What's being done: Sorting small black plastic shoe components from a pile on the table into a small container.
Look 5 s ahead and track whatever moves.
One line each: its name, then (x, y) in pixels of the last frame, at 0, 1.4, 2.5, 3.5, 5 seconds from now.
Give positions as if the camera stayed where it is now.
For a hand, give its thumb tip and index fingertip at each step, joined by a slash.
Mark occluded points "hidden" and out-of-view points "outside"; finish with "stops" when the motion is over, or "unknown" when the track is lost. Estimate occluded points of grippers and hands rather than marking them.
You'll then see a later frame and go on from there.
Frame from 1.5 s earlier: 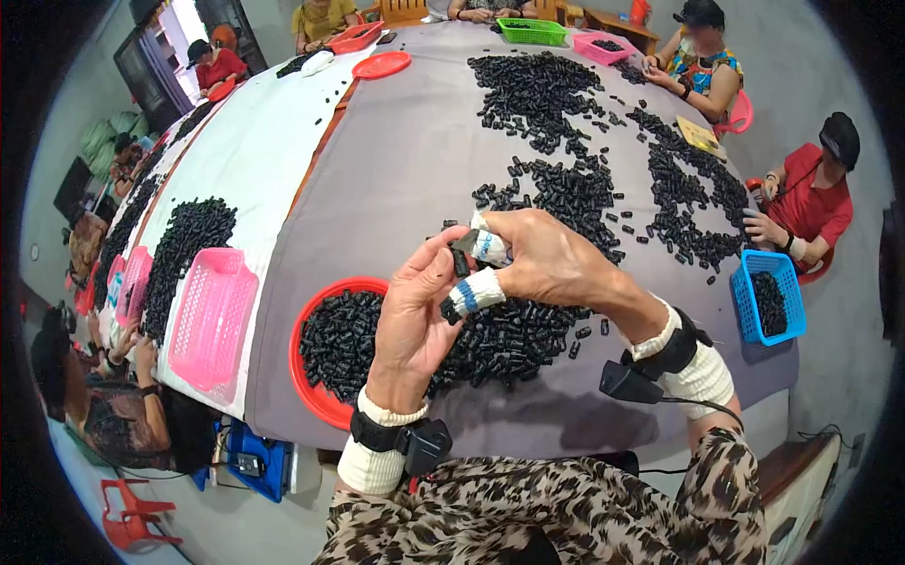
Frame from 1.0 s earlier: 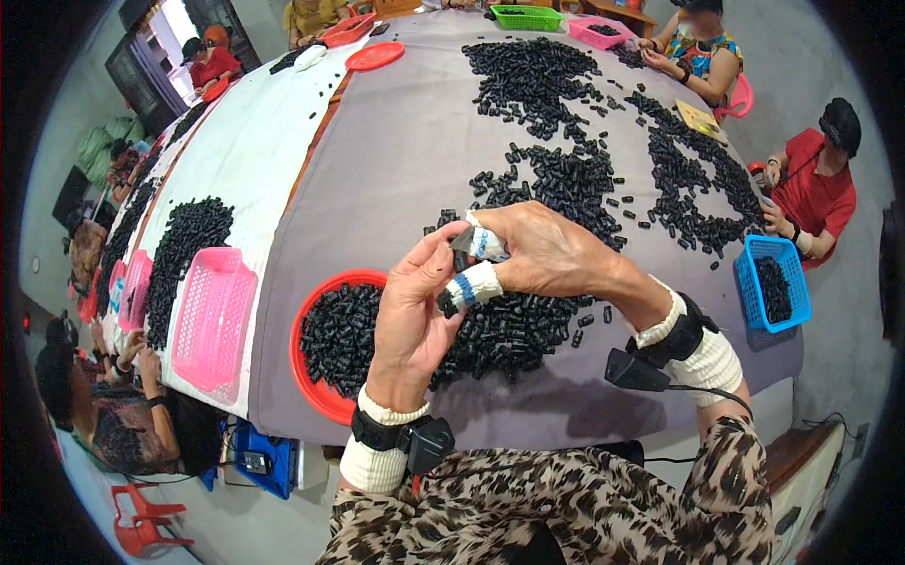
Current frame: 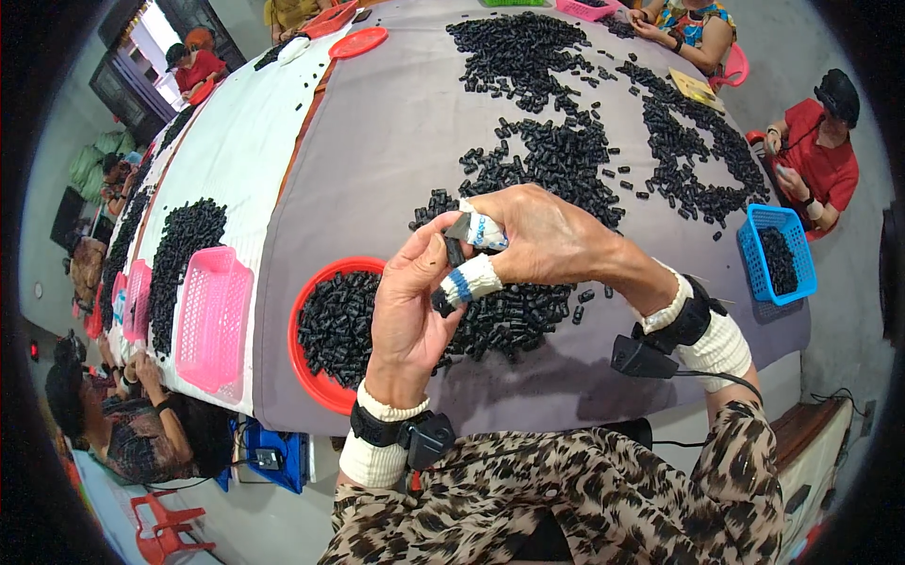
small trimming knife: (460, 227) (462, 236) (463, 242) (466, 246) (480, 209)
small black plastic piece: (454, 250) (458, 259) (458, 263) (465, 267) hidden
left hand: (422, 237)/(450, 213) (432, 246)/(456, 223) (426, 252)/(453, 227) (441, 252)/(459, 229) (382, 288)/(378, 275)
right hand: (457, 288)/(479, 251) (470, 287)/(479, 257) (475, 284)/(480, 260) (475, 288)/(488, 263) (477, 242)/(470, 244)

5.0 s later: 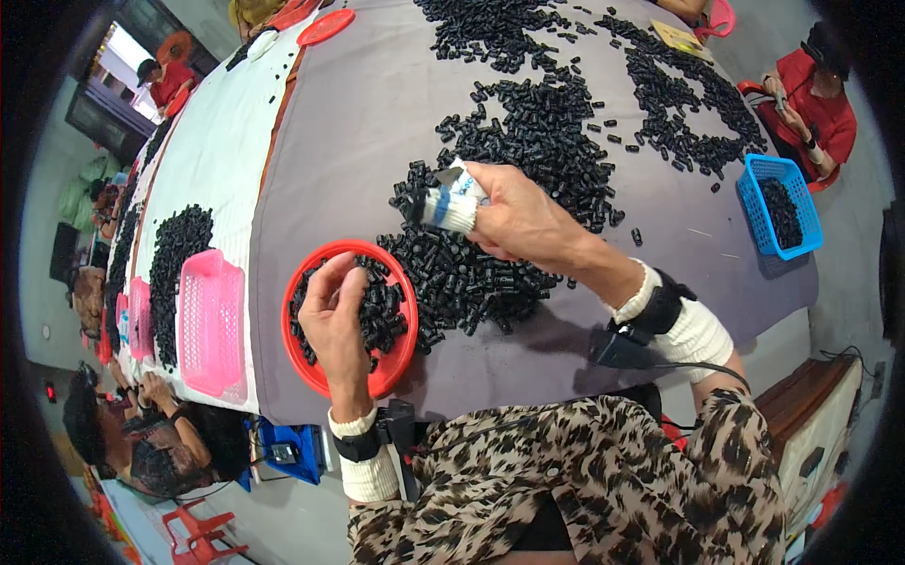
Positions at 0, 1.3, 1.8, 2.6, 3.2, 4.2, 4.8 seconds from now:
small trimming knife: (450, 177) (625, 190) (578, 254) (537, 223) (513, 249) (549, 233) (571, 241)
left hand: (359, 271)/(355, 257) (479, 276)/(473, 271) (513, 348)/(496, 287) (481, 284)/(468, 264) (517, 314)/(509, 291) outside (459, 455)/(441, 467)
right hand: (450, 212)/(444, 215) (625, 192)/(615, 200) (586, 251)/(586, 253) (541, 232)/(536, 239) (519, 264)/(507, 266) (555, 240)/(540, 255) (571, 249)/(567, 260)

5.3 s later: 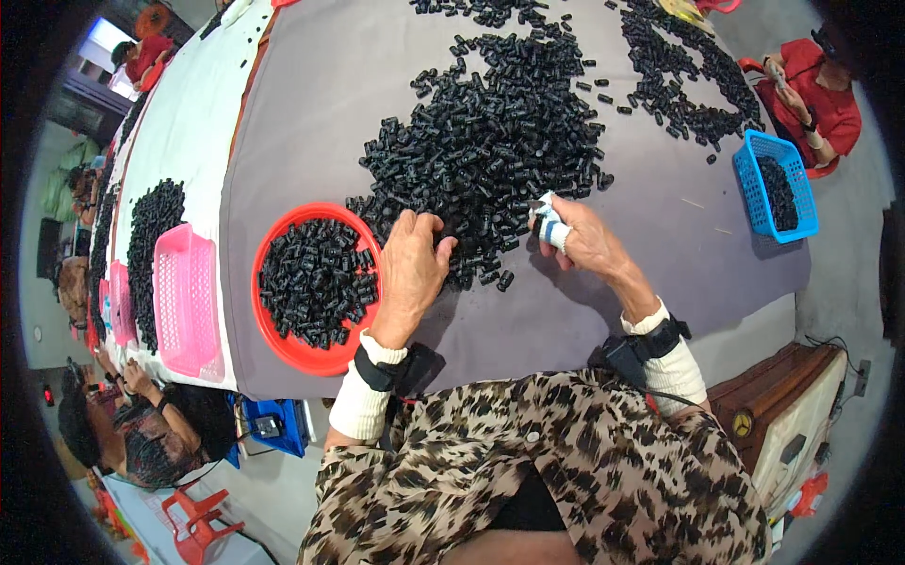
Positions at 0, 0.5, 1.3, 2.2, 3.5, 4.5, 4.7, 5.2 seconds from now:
small trimming knife: (537, 206) (456, 141) (406, 145) (411, 166) (410, 171) (413, 156) stops
small black plastic piece: hidden (420, 196) (370, 178) (403, 193) (401, 198) (399, 185) stops
left hand: (449, 240)/(434, 229) (420, 205)/(414, 186) (334, 175)/(362, 141) (366, 179)/(394, 149) (370, 177)/(398, 148) (367, 171)/(393, 144) (378, 178)/(395, 147) (372, 173)/(401, 146)
right hand: (546, 215)/(538, 227) (457, 175)/(449, 184) (398, 192)/(414, 169) (410, 227)/(440, 177) (413, 232)/(432, 193) (410, 220)/(430, 187) (412, 225)/(430, 183) (414, 214)/(437, 177)

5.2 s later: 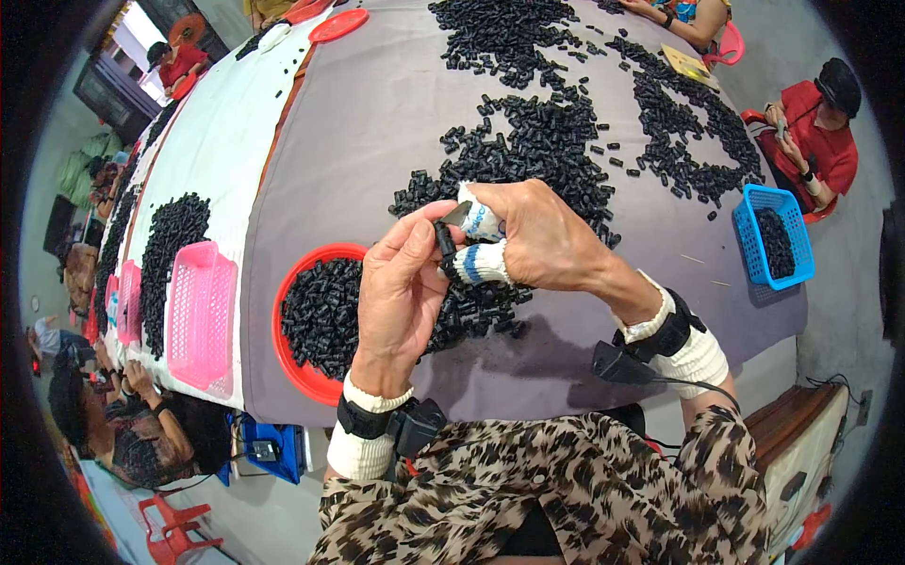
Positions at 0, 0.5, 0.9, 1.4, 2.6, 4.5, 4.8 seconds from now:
small trimming knife: (458, 213) (453, 224) (453, 228) (453, 239) (473, 207) (454, 210) (455, 211)
small black plastic piece: (444, 239) (447, 248) (449, 251) (449, 258) (371, 258) hidden hidden
left hand: (419, 224)/(443, 202) (421, 229)/(443, 208) (425, 228)/(446, 212) (427, 231)/(447, 215) (354, 261)/(360, 227) (386, 239)/(399, 212) (386, 241)/(398, 209)
right hand: (452, 263)/(473, 232) (454, 275)/(467, 241) (455, 277)/(452, 242) (454, 276)/(461, 250) (459, 256)/(479, 236) (427, 262)/(433, 234) (429, 259)/(433, 231)

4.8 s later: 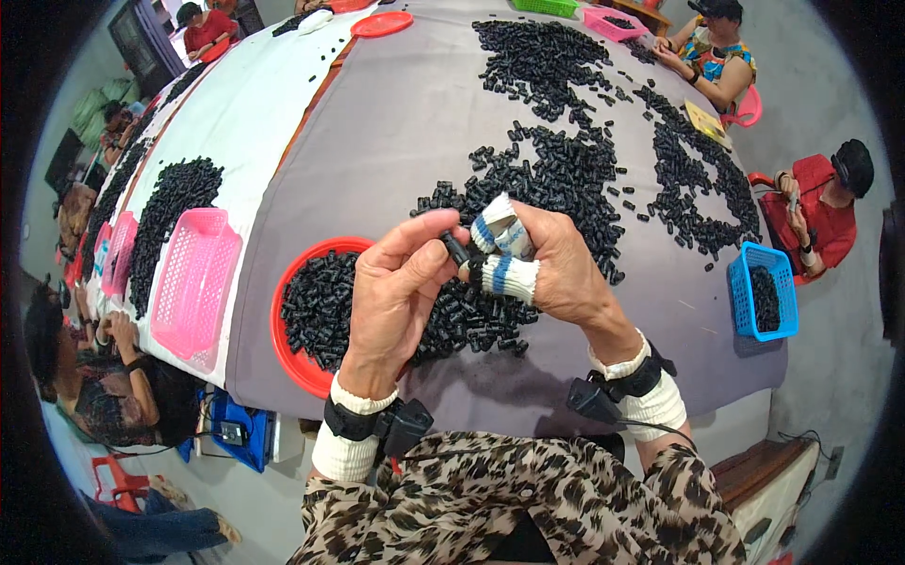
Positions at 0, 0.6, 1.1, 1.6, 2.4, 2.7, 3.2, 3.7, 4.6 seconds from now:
small trimming knife: (502, 226) (487, 235) (485, 229) (467, 234) (470, 240) (471, 243) (476, 248) (475, 241) (479, 241)
small black plastic piece: (455, 249) (460, 250) (454, 250) (455, 253) (464, 261) (467, 265) (469, 268) (469, 261) (473, 261)
left hand: (434, 242)/(447, 213) (448, 243)/(456, 219) (441, 245)/(455, 219) (434, 246)/(450, 218) (446, 241)/(462, 221) (449, 243)/(462, 222) stops
right hand: (472, 266)/(476, 241) (474, 268)/(492, 243) (473, 263)/(494, 240) (461, 287)/(474, 256) (465, 281)/(475, 251) (468, 280)/(475, 255) (478, 282)/(487, 259) stops

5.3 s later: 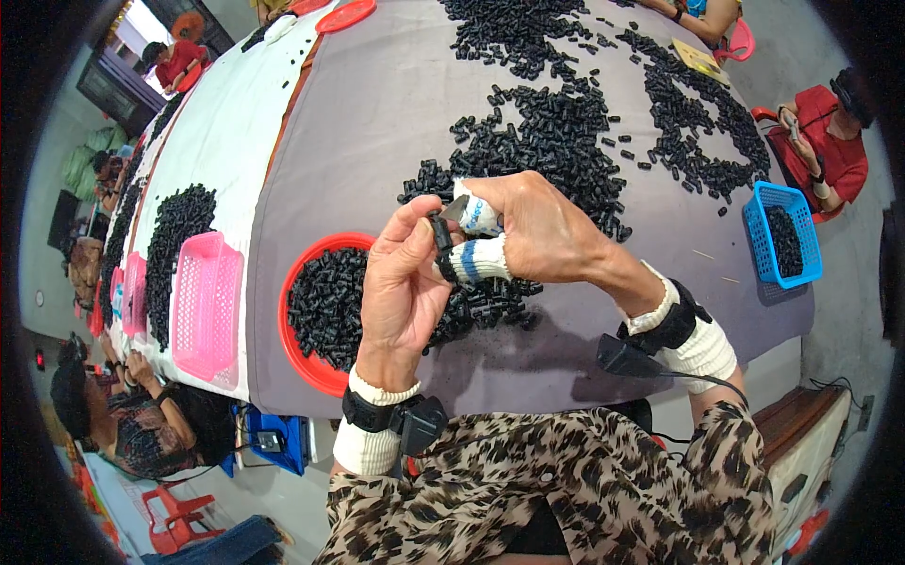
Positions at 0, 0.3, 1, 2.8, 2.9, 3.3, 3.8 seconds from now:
small trimming knife: (455, 209) (451, 207) (461, 197) (443, 228) (442, 228) (463, 197) (506, 197)
left hand: (413, 226)/(429, 199) (402, 223)/(420, 198) (417, 225)/(433, 198) (417, 229)/(429, 207) (417, 229)/(429, 207) (339, 253)/(339, 240) (458, 250)/(448, 237)
right hand: (452, 262)/(470, 236) (452, 255)/(467, 229) (462, 241)/(475, 217) (443, 269)/(464, 244) (443, 269)/(464, 245) (458, 235)/(484, 222) (505, 222)/(519, 221)

